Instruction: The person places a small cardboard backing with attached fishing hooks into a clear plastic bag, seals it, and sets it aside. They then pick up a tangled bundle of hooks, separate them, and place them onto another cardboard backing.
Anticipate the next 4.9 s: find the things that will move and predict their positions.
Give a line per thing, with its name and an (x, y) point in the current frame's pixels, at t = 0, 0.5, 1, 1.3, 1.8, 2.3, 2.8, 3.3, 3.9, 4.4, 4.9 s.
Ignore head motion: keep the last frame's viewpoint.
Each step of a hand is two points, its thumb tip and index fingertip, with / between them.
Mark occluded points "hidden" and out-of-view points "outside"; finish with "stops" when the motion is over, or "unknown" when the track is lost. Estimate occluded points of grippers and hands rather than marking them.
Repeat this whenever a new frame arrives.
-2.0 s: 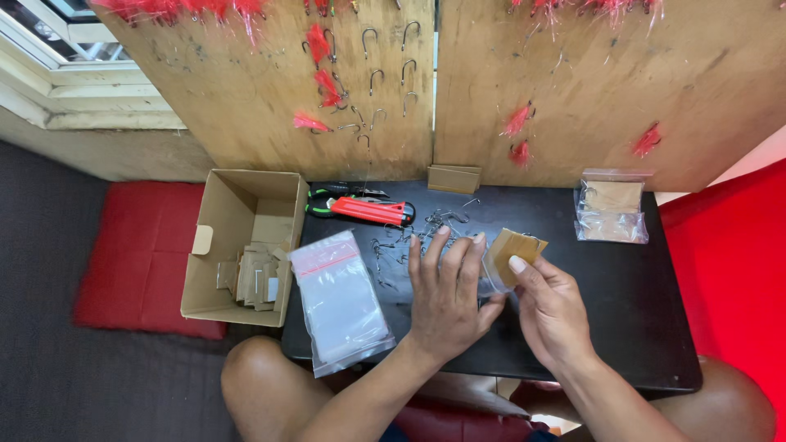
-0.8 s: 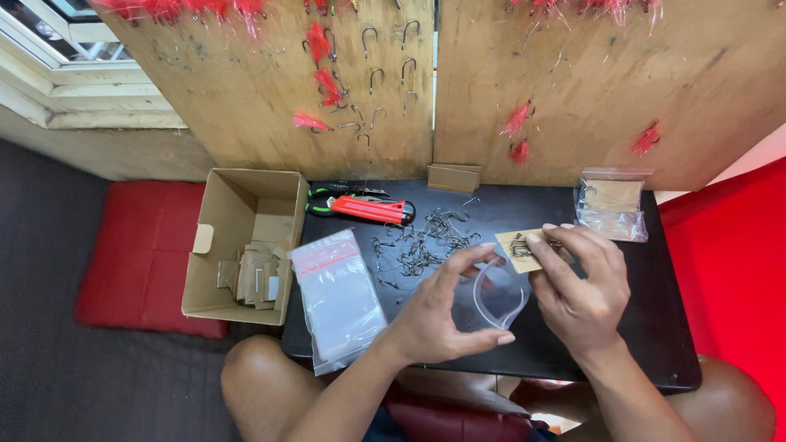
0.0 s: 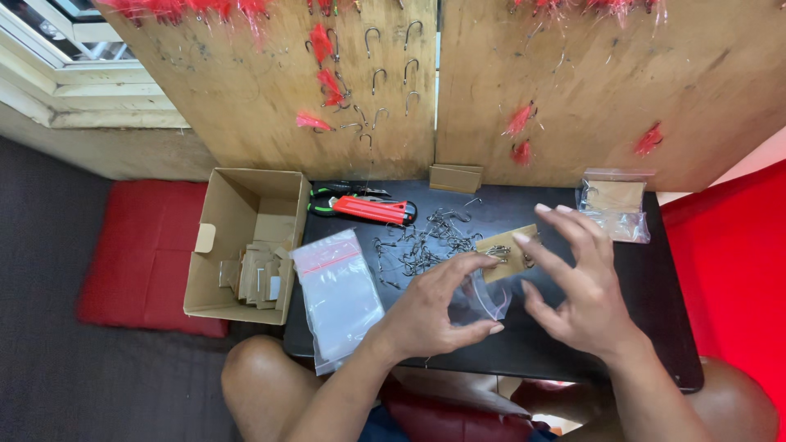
small cardboard backing with fishing hooks: (508, 253) (524, 288) (529, 314) (526, 309) (560, 242) (525, 247) (507, 265) (502, 267) (491, 285) stops
clear plastic zip bag: (481, 298) (490, 323) (490, 342) (487, 335) (482, 280) (487, 279) (482, 279) (465, 284) (465, 303) (479, 306) (478, 311)
left hand: (498, 328)/(495, 263) (502, 349)/(512, 291) (503, 361)/(521, 313) (502, 355)/(528, 308) (484, 289)/(495, 260) (498, 285)/(499, 251) (495, 280)/(486, 247) (460, 265)/(452, 219) (466, 264)/(455, 225) (476, 285)/(486, 264) (461, 277)/(466, 277)
right hand: (525, 279)/(518, 240) (532, 284)/(520, 271) (530, 318)/(536, 317) (524, 307)/(529, 316) (573, 241)/(586, 242) (530, 254)/(539, 268) (495, 276)/(501, 275) (507, 274)/(510, 270) (495, 287)/(491, 282) (498, 288)/(511, 291) (495, 290)/(517, 296)

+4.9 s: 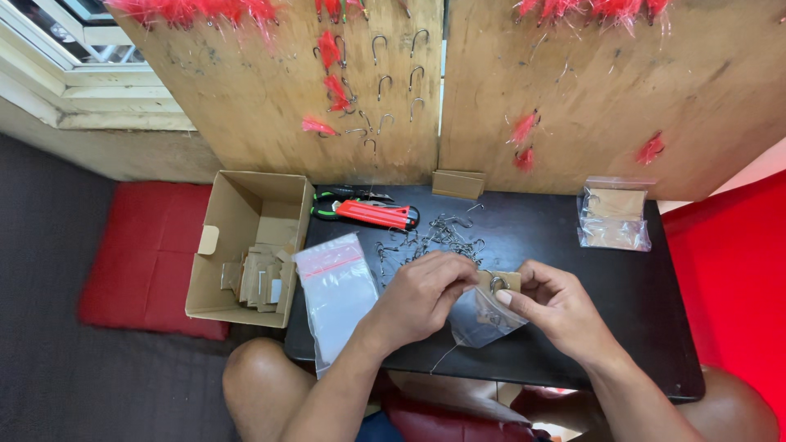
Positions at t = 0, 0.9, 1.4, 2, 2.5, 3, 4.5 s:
left hand: (467, 282)/(472, 282) (486, 301)/(494, 287) (483, 293)/(489, 281) (485, 294)/(484, 251) (477, 286)/(477, 251) (477, 283)/(477, 249) (488, 284)/(487, 269)
right hand: (499, 296)/(522, 303) (487, 312)/(512, 313) (492, 299)/(492, 302) (500, 293)/(499, 296) (501, 289)/(497, 291) (497, 297)/(498, 301) (498, 282)/(497, 281)

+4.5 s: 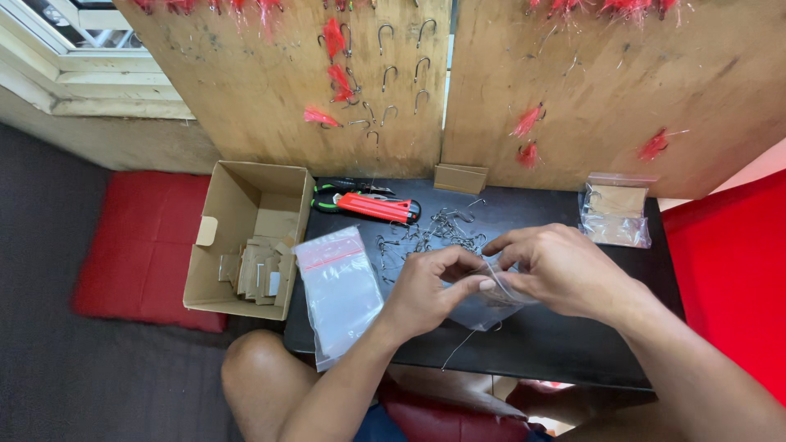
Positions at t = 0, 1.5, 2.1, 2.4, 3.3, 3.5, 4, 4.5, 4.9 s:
small cardboard backing with fishing hooks: (495, 290) (480, 244) (488, 265) (491, 267) (499, 267) (491, 281) (482, 289) (470, 288) (461, 275)
clear plastic zip bag: (486, 303) (501, 233) (510, 260) (514, 267) (511, 266) (508, 278) (504, 288) (503, 288) (496, 270)
left hand: (489, 279)/(487, 265) (463, 259)/(464, 236) (471, 274)/(480, 248) (470, 274)/(479, 251) (458, 257)/(478, 250) (469, 270)/(483, 255) (471, 271)/(487, 261) (475, 274)/(484, 261) (469, 259)/(474, 246)
right hand: (498, 278)/(497, 277) (574, 232)/(537, 237) (544, 277)/(534, 266) (542, 288)/(531, 273) (540, 263)/(537, 253) (530, 270)/(525, 273) (516, 279)/(519, 289) (518, 275)/(513, 291) (510, 305)/(494, 261)

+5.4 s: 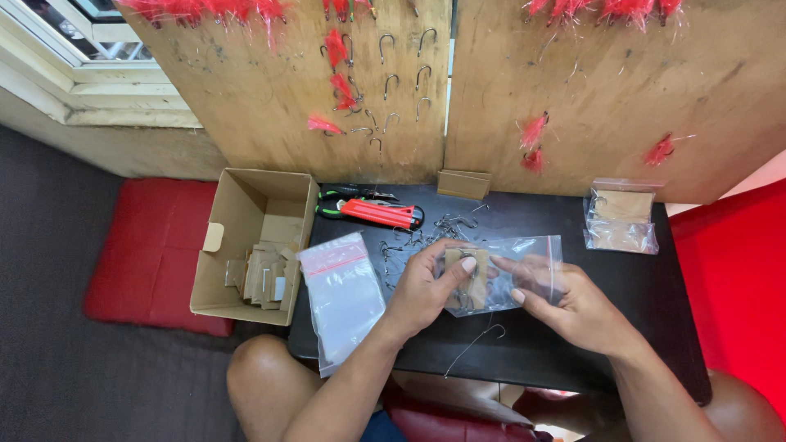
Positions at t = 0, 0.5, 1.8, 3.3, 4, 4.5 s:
small cardboard backing with fishing hooks: (467, 279) (465, 279) (482, 273) (494, 273) (513, 272) (496, 277)
clear plastic zip bag: (500, 275) (494, 275) (491, 236) (495, 247) (514, 265) (497, 267)
left hand: (476, 264)/(483, 255) (474, 263)/(482, 249) (468, 252)/(463, 253) (474, 259)/(473, 248) (472, 269)/(477, 270) (466, 267)/(468, 263)
right hand: (513, 292)/(493, 283) (502, 302)/(483, 264) (511, 261)/(510, 256) (523, 256)/(520, 249) (549, 258)/(548, 251) (528, 263)/(528, 254)

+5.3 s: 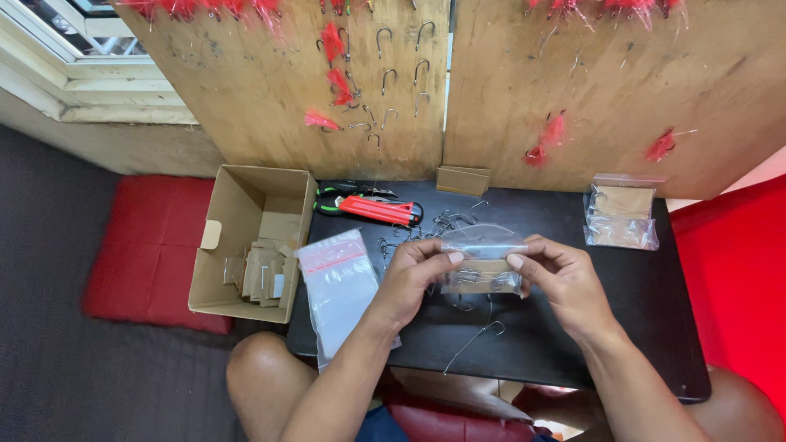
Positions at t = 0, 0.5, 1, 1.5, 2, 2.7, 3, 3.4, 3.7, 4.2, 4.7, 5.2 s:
small cardboard backing with fishing hooks: (483, 275) (483, 278) (486, 282) (491, 277) (478, 273) (479, 284) (480, 285) (483, 284) (482, 280) (481, 289) stops
clear plastic zip bag: (483, 260) (483, 258) (486, 259) (487, 251) (476, 254) (480, 273) (482, 274) (485, 274) (484, 271) (483, 281) (478, 284) (476, 285)
left hand: (462, 256)/(464, 259) (470, 259)/(473, 251) (462, 260)/(473, 249) (486, 296)/(482, 247) (465, 257)/(465, 256) (471, 264)/(473, 258) (472, 265)/(474, 257) (470, 268)/(473, 256) (470, 267)/(473, 256) (465, 274)/(471, 255) (473, 276)/(477, 260) (471, 280)/(477, 260)
right hand: (510, 259)/(507, 253) (510, 260)/(506, 250) (510, 264)/(504, 252) (516, 260)/(509, 251) (511, 263)/(491, 261) (495, 267)/(492, 256) (499, 269)/(497, 257) (506, 267)/(502, 255) (501, 264)/(499, 248) (501, 270)/(494, 256) (494, 279)/(493, 270) (494, 277)/(493, 275)

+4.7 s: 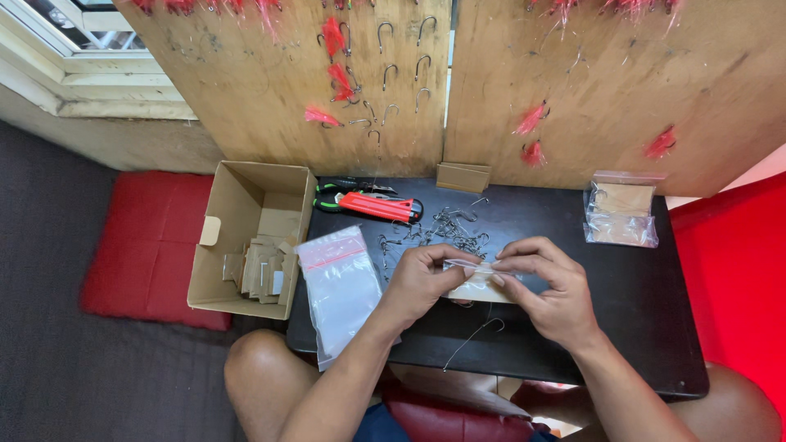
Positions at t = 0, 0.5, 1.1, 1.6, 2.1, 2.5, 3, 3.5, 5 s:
left hand: (473, 272)/(478, 256) (472, 276)/(478, 256) (464, 263)/(466, 251) (459, 260)/(461, 249) (471, 269)/(474, 256) (471, 270)/(474, 258) (481, 275)/(485, 262) (477, 278)/(481, 261) (473, 274)/(476, 261)
right hand: (495, 275)/(494, 266) (495, 273)/(494, 271) (506, 265)/(508, 257) (510, 263)/(509, 263) (498, 273)/(501, 266) (500, 272)/(499, 273) (494, 277)/(495, 274) (493, 274)/(494, 275) (497, 270)/(495, 272)

